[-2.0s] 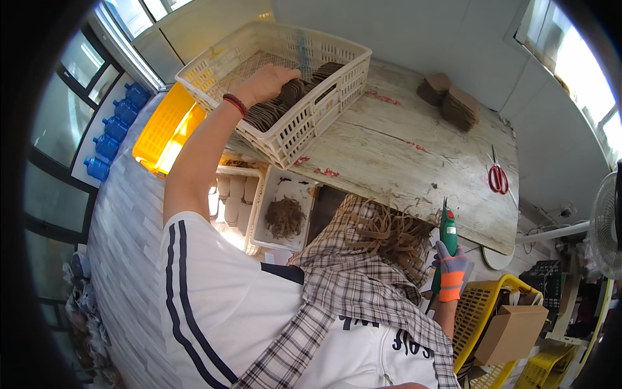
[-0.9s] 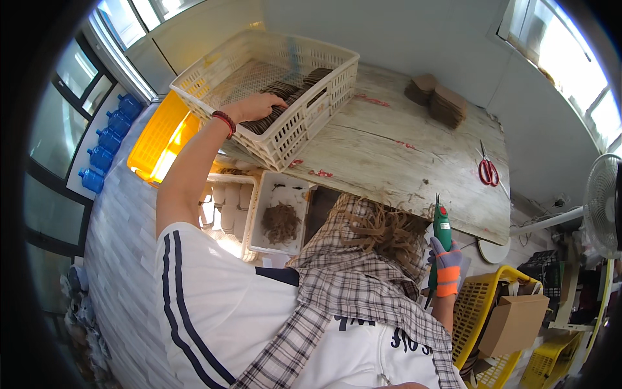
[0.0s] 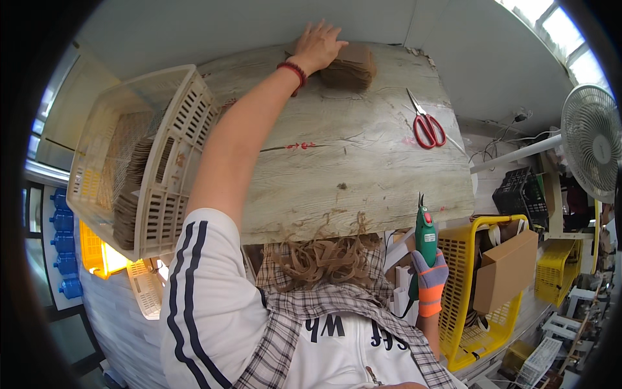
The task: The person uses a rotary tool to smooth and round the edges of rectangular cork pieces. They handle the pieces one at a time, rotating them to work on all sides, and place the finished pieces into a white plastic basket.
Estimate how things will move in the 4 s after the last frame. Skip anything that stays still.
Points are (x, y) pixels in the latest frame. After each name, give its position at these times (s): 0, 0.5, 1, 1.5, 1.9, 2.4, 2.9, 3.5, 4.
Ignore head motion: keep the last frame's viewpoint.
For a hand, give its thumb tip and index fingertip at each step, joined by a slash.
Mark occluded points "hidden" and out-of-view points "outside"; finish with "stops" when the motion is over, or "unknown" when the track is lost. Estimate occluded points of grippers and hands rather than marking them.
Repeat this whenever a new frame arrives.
green electric cutter: (426, 236) (424, 234) (400, 247) (389, 252) (389, 248) (388, 247) (386, 251) (390, 263) (399, 262)
tall stack of brown pieces: (349, 66) (351, 108) (338, 192) (333, 214) stops
brown rectangular piece: hidden hidden hidden (329, 176) (327, 177) (324, 176) (299, 182) (323, 197) (348, 227)
left hand: (343, 42)/(337, 29) (368, 85)/(353, 90) (343, 146)/(324, 129) (316, 172)/(304, 151) (317, 173)/(300, 163) (307, 162)/(299, 150) (301, 189)/(298, 170) (326, 200)/(319, 179) (351, 224)/(347, 201)
right hand: (414, 254)/(422, 249) (412, 253)/(421, 248) (387, 266)/(398, 257) (378, 270)/(390, 261) (378, 267)/(391, 255) (377, 268)/(391, 253) (375, 274)/(387, 257) (377, 286)/(387, 268) (385, 284)/(396, 268)

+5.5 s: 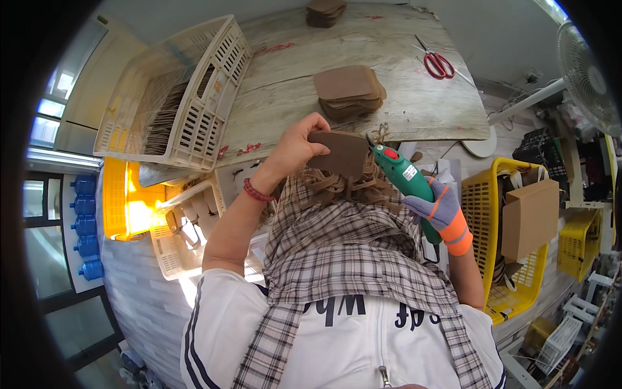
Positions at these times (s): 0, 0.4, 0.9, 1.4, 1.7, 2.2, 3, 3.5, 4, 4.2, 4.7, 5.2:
green electric cutter: (407, 178) (398, 183) (381, 176) (403, 177) (405, 179) (407, 168) (414, 152) (426, 146) (419, 172) (413, 167) (404, 175) (390, 178)
brown rectangular piece: (339, 153) (333, 151) (339, 178) (264, 122) stops
brown rectangular piece: hidden hidden hidden (346, 82) (345, 86) (319, 65) (350, 83) (370, 112) (354, 132) (355, 146) (329, 142) (339, 173)
brown rectangular piece: hidden hidden hidden hidden hidden (352, 81) (339, 59) stops
left hand: (326, 149)/(328, 135) (328, 141)/(328, 133) (340, 165)/(342, 156) (283, 98)/(272, 82) (332, 91)/(325, 71) (317, 77)/(307, 72) (356, 99)/(346, 85) (370, 128)/(364, 107) (342, 145)/(351, 122) (343, 155)/(352, 135) (322, 135)/(319, 124) (340, 162)/(343, 147)
right hand: (405, 201)/(410, 189) (398, 208)/(403, 193) (384, 200)/(390, 183) (399, 193)/(406, 187) (401, 197)/(407, 192) (401, 187)/(408, 180) (405, 170)/(411, 164) (416, 167)/(421, 161) (415, 195)/(423, 179) (409, 191)/(415, 176) (404, 201)/(407, 186) (391, 204)/(397, 186)

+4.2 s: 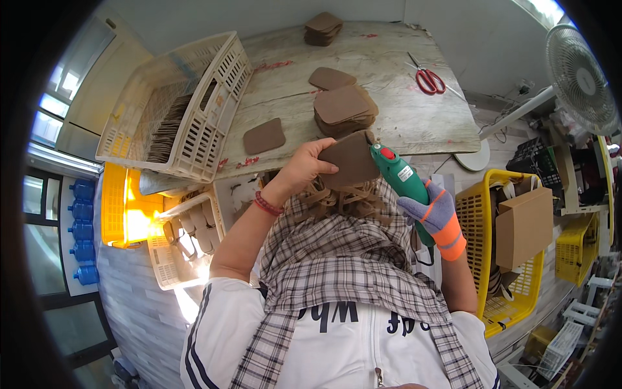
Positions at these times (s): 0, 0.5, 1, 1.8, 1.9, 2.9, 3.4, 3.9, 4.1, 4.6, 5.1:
green electric cutter: (403, 180) (395, 188) (381, 191) (391, 190) (393, 191) (402, 163) (409, 158) (424, 157) (424, 175) (407, 176) (400, 187)
brown rectangular piece: (348, 160) (323, 156) (332, 185) (262, 136) stops
brown rectangular piece: hidden hidden (344, 103) (344, 103) (347, 102) (333, 92) (354, 97) (370, 124) (358, 128) (354, 155) (329, 155)
left hand: (336, 169)/(346, 150) (316, 149)/(314, 139) (333, 176)/(336, 161) (322, 108)/(314, 89) (336, 111)/(328, 91) (337, 102)/(328, 92) (359, 108)/(348, 94) (365, 135)/(362, 119) (351, 138)/(353, 121) (346, 162)/(353, 144) (323, 147)/(321, 138)
right hand: (399, 202)/(406, 188) (395, 212)/(398, 198) (382, 215)/(388, 199) (389, 208)/(395, 203) (389, 209)/(395, 203) (396, 181)/(401, 178) (400, 176)/(406, 172) (417, 179)/(422, 173) (417, 196)/(423, 187) (402, 199)/(409, 188) (399, 209)/(405, 197)

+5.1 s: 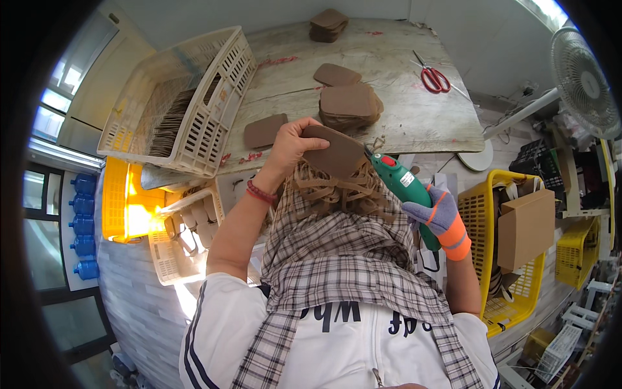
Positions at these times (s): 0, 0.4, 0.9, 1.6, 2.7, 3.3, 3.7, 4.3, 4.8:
green electric cutter: (404, 185) (398, 189) (377, 181) (401, 188) (409, 155) (424, 146) (429, 164) (409, 170) (401, 181)
brown rectangular piece: (334, 151) (337, 163) (335, 189) (262, 130) stops
brown rectangular piece: hidden hidden (346, 100) (351, 99) (349, 80) (375, 111) (365, 118) (356, 151) (331, 151)
left hand: (327, 143)/(326, 134) (335, 155)/(335, 146) (333, 171)/(340, 147) (337, 104)/(337, 81) (353, 94)/(342, 83) (375, 123)/(371, 108) (355, 133)/(357, 115) (344, 160)/(353, 143) (323, 145)/(324, 136)
right hand: (404, 207)/(409, 196) (398, 212)/(403, 199) (381, 204)/(385, 191) (398, 206)/(402, 201) (402, 172)/(408, 169) (415, 164)/(419, 160) (423, 184)/(429, 176) (404, 194)/(411, 183) (401, 203)/(405, 192)

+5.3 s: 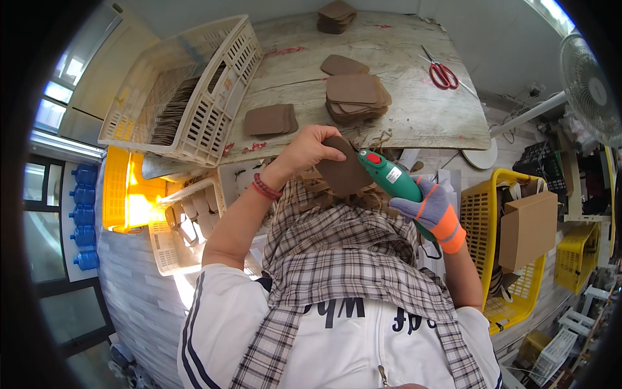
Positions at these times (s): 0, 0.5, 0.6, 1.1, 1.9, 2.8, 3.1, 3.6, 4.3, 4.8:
green electric cutter: (394, 180) (396, 178) (399, 180) (403, 185) (410, 153) (427, 171) (410, 173) (401, 172) (380, 175) (399, 174)
brown rectangular piece: (343, 167) (255, 115) (263, 119) (260, 119) (260, 119) (260, 119) (260, 119) (260, 119) (260, 119) hidden
brown rectangular piece: hidden (354, 89) (354, 89) (351, 81) (347, 76) (353, 124) (348, 144) (318, 140) (325, 177) (262, 119)
left hand: (343, 157)/(344, 149) (250, 110)/(248, 102) (255, 108)/(248, 97) (335, 91)/(339, 68) (354, 92)/(348, 82) (343, 138)/(350, 113) (337, 155)/(349, 137) (310, 133)/(308, 120) (329, 160)/(332, 152) (260, 108)/(250, 97)
right hand: (392, 202)/(399, 188) (394, 197)/(400, 188) (395, 199)/(401, 191) (400, 203)/(406, 196) (402, 172)/(409, 165) (421, 195)/(427, 178) (406, 200)/(413, 182) (397, 198)/(403, 184) (378, 203)/(389, 186) (394, 194)/(400, 186)

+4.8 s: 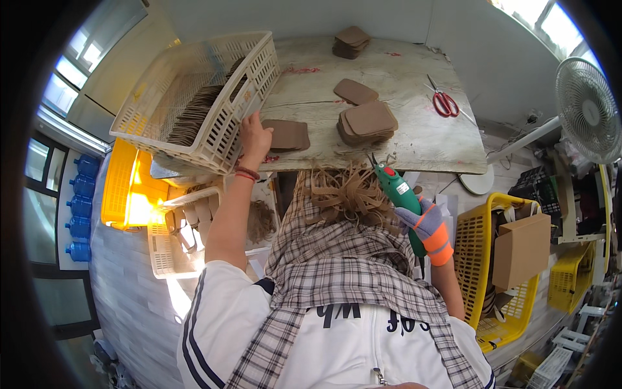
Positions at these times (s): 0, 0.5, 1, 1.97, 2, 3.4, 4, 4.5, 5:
green electric cutter: (401, 194) (410, 201) (415, 188) (428, 160) (430, 159) (409, 191) (395, 197) (391, 190) (402, 197)
brown rectangular piece: (369, 117) (374, 118) (375, 101) (386, 114) (387, 117) (342, 151) (343, 175) (317, 161) (276, 133)
left hand: (275, 123)/(266, 111) (357, 123)/(354, 105) (361, 112)/(354, 104) (383, 128)/(380, 112) (384, 131)/(381, 114) (335, 142)/(335, 134) (343, 165)/(344, 159) (308, 147)/(311, 138) (344, 120)/(340, 102)
right hand: (396, 211)/(401, 204) (405, 215)/(409, 211) (409, 202)/(414, 197) (418, 177)/(424, 176) (419, 177)/(425, 175) (406, 212)/(409, 203) (394, 217)/(401, 205) (388, 209)/(393, 199) (399, 214)/(404, 210)

